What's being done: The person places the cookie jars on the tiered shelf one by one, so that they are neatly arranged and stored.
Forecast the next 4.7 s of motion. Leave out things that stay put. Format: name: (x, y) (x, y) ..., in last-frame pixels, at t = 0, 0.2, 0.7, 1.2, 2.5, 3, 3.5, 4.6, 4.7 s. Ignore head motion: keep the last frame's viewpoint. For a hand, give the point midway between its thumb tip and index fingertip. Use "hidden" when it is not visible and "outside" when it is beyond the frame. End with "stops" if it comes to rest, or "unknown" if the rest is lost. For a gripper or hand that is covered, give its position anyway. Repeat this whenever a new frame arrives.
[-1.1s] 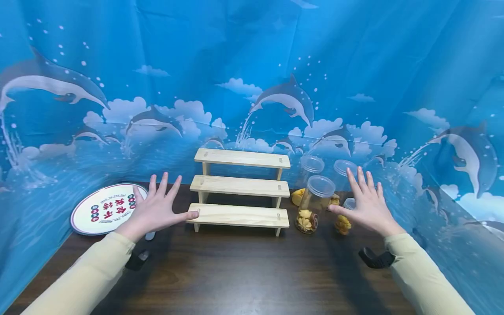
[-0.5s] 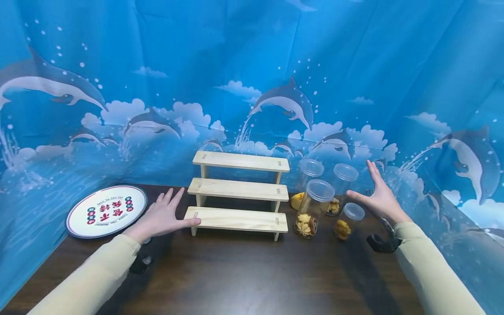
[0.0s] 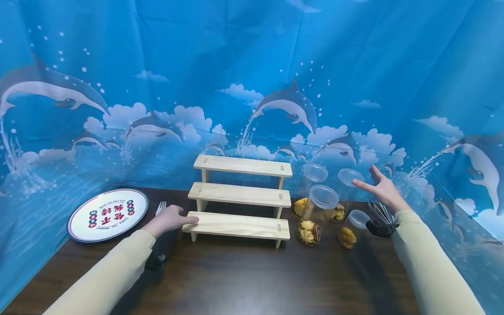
tall clear jar with brown cookies: (343, 194) (343, 194) (343, 192) (342, 191) (362, 148) (340, 133) (304, 127) (238, 131) (235, 133)
right hand: (359, 172) (356, 173) (348, 175) (346, 173) (376, 123) (353, 105) (314, 98) (239, 102) (237, 103)

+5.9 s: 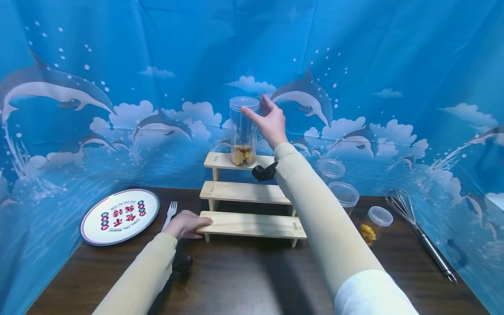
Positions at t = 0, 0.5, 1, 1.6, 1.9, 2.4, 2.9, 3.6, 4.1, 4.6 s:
tall clear jar with yellow cookies: (328, 177) (328, 177) (328, 177) (328, 177) (328, 177) (328, 177) (328, 177) (338, 183) stops
right hand: (248, 100) (276, 105) (312, 109) (345, 131) (351, 143) (349, 159) (339, 167) (332, 169) stops

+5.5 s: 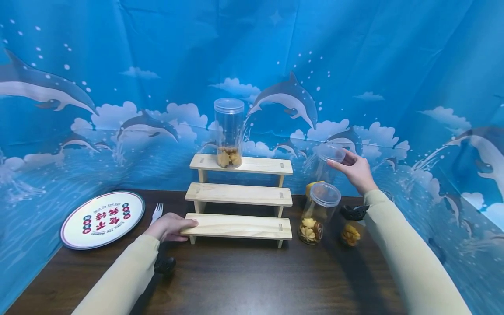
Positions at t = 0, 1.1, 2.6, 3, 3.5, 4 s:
tall clear jar with yellow cookies: (322, 171) (320, 142) (275, 136) stops
right hand: (331, 155) (330, 120) (278, 112) (278, 111) (287, 114) (304, 135)

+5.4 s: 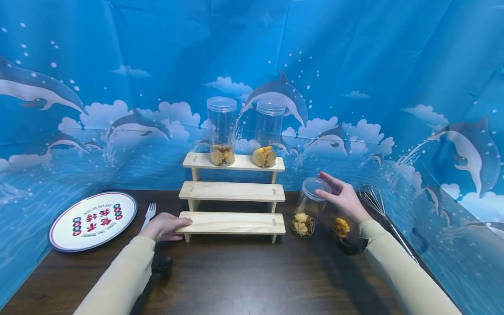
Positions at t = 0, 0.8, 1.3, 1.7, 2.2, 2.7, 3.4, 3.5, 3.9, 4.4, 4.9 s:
tall clear jar with pale and swirl cookies: (310, 207) (310, 208) (309, 208) (310, 205) (316, 198) (320, 186) (300, 170) (294, 168) (271, 167) (242, 164) (229, 162)
right hand: (313, 181) (314, 189) (313, 188) (316, 185) (324, 178) (331, 163) (310, 144) (304, 142) (277, 141) (245, 140) (231, 136)

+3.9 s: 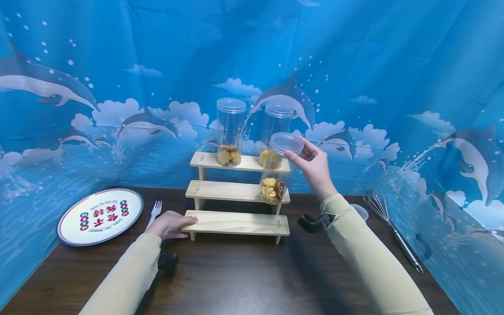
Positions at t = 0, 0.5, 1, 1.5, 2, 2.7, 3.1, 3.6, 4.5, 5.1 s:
tall clear jar with pale and swirl cookies: (279, 168) (251, 165) (238, 162) (231, 163) stops
right hand: (286, 143) (254, 140) (240, 137) (231, 137) (229, 138) (236, 141) (248, 152) (283, 161) (332, 188) (360, 202)

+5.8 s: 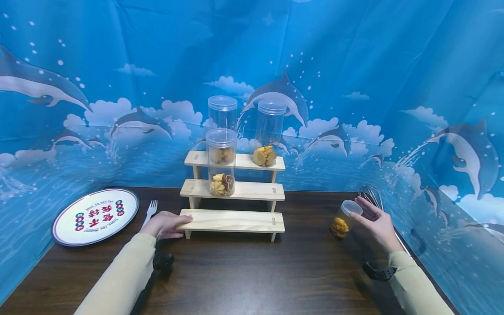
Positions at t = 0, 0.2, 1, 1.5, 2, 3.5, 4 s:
small clear jar with orange cookies: (345, 220) (345, 219) (345, 219) (344, 219) (343, 215) (298, 181) (280, 176)
right hand: (350, 206) (349, 207) (348, 207) (347, 207) (346, 201) (303, 165) (283, 160)

